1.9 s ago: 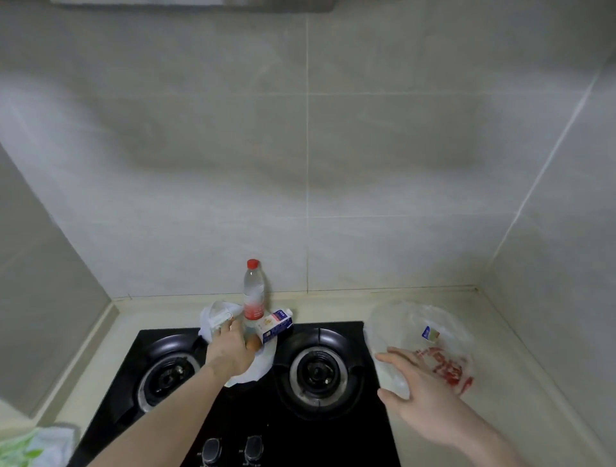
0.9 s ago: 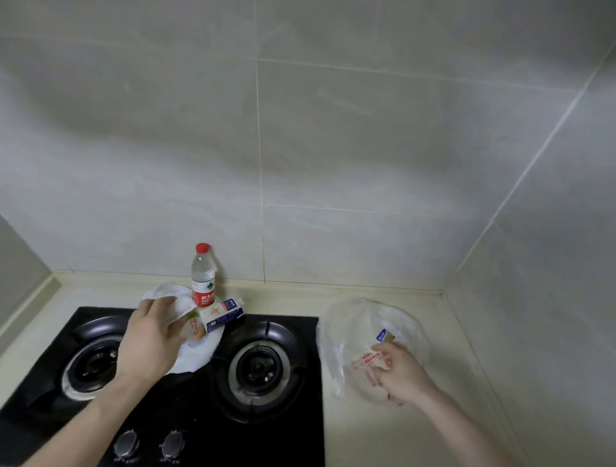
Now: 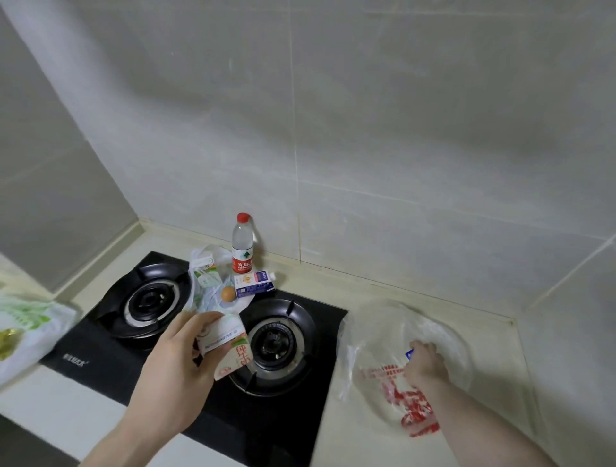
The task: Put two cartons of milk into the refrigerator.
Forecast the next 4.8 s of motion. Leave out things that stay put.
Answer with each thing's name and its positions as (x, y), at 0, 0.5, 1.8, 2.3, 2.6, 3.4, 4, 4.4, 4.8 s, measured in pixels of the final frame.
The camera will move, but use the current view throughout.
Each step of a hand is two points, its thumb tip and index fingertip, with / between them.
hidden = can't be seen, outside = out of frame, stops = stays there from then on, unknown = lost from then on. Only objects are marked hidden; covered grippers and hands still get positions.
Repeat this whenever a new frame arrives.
white milk carton with red lettering: (225, 344) (252, 340) hidden hidden hidden hidden hidden hidden hidden
left hand: (227, 348)/(226, 318) (253, 342)/(254, 311) unknown
right hand: (418, 365)/(412, 348) (395, 362)/(402, 340) unknown

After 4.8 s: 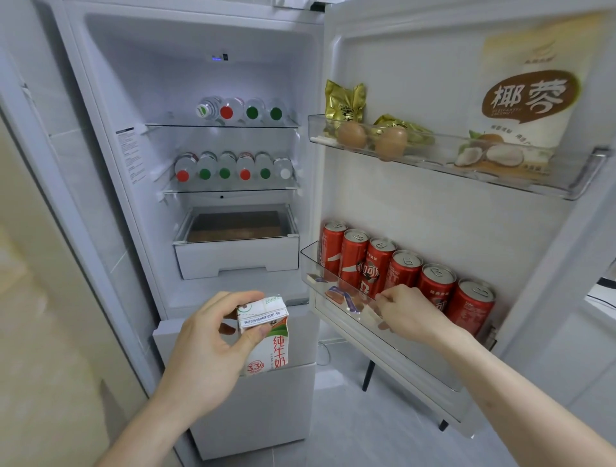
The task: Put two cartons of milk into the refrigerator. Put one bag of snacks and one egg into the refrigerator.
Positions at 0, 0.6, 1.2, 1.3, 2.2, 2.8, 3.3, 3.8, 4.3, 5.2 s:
white milk carton with red lettering: (265, 335) (240, 328) (229, 266) (227, 256) (270, 214) (280, 208) (279, 207) (279, 207) (279, 207) hidden
left hand: (265, 325)/(266, 299) (241, 318)/(242, 293) (231, 256)/(227, 240) (229, 248)/(225, 234) (267, 210)/(269, 200) (276, 202)/(280, 194) (266, 216)/(267, 204) (219, 253)/(219, 237) (118, 349)/(113, 321) outside
right hand: (378, 294)/(381, 319) (358, 300)/(354, 287) (273, 299)/(271, 272) (269, 284)/(267, 259) (271, 241)/(275, 228) (270, 244)/(277, 230) (265, 245)/(270, 233) (257, 246)/(255, 233) (159, 324)/(148, 304) outside

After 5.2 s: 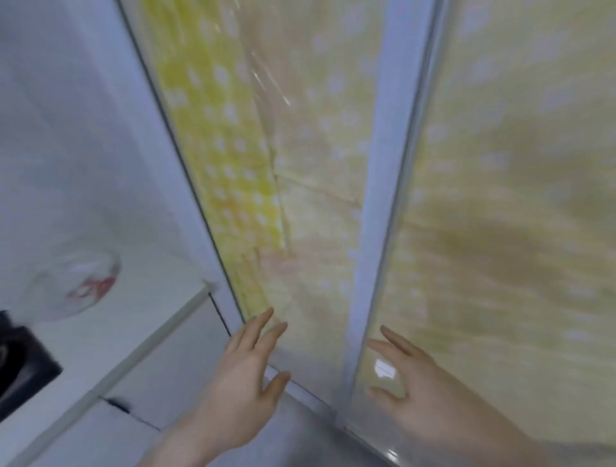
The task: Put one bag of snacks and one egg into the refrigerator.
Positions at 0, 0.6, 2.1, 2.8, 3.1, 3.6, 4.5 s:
left hand: (291, 361)/(288, 312) outside outside outside outside outside outside
right hand: (365, 385)/(363, 332) (66, 376)/(68, 327) outside outside outside outside outside

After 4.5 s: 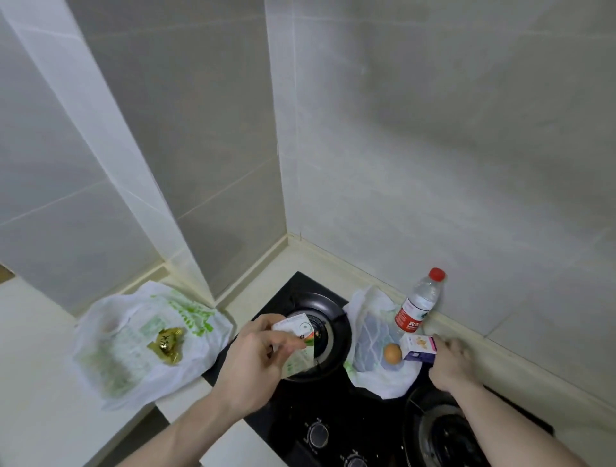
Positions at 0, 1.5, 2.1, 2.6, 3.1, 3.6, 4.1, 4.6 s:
white and green milk carton: (295, 343) (410, 430) hidden hidden hidden hidden hidden hidden
blue and white capped carton: (420, 349) outside hidden hidden hidden hidden hidden hidden
left hand: (294, 345)/(306, 345) (402, 433)/(414, 466) unknown
right hand: (436, 366)/(436, 337) outside unknown

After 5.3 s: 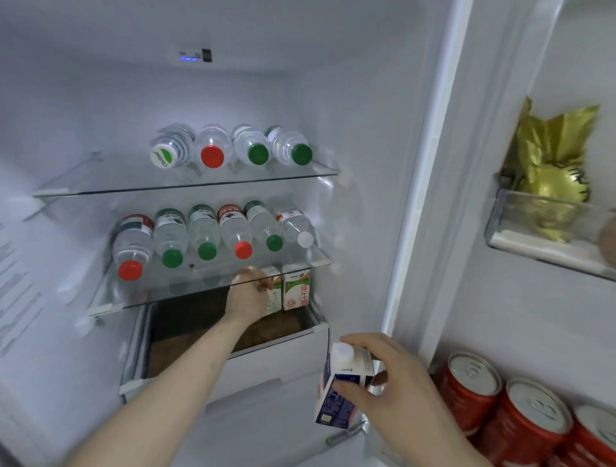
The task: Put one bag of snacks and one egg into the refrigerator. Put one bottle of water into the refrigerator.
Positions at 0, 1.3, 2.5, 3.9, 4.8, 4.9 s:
blue and white capped carton: (344, 385) (229, 306) (247, 317) hidden hidden hidden
left hand: (255, 287)/(271, 290) (240, 322)/(224, 300) (344, 381)/(357, 357) unknown
right hand: (339, 386)/(339, 346) (339, 399)/(330, 361) outside/(438, 442) unknown

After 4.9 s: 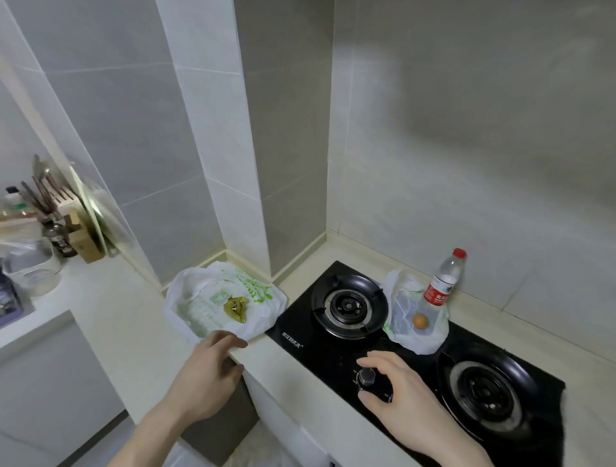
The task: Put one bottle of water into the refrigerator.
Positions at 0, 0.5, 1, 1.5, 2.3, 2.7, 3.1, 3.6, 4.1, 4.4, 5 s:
gold foil snack bag: (236, 308) (236, 300) (239, 310) (233, 291) (244, 296) (333, 298) (412, 356) outside hidden hidden hidden
brown egg: (420, 321) (420, 321) (420, 321) (420, 321) (417, 314) (423, 329) (481, 430) hidden hidden hidden hidden
left hand: (241, 367)/(247, 348) (242, 303)/(233, 288) (245, 303)/(231, 295) (239, 291)/(230, 279) (258, 289)/(252, 266) (340, 300)/(345, 273) (412, 360)/(433, 329) outside unknown
right hand: (359, 394)/(356, 361) (353, 348)/(356, 325) (348, 334)/(357, 314) (386, 329)/(395, 312) (415, 316)/(413, 310) (411, 328)/(416, 315) (461, 421)/(480, 402) unknown

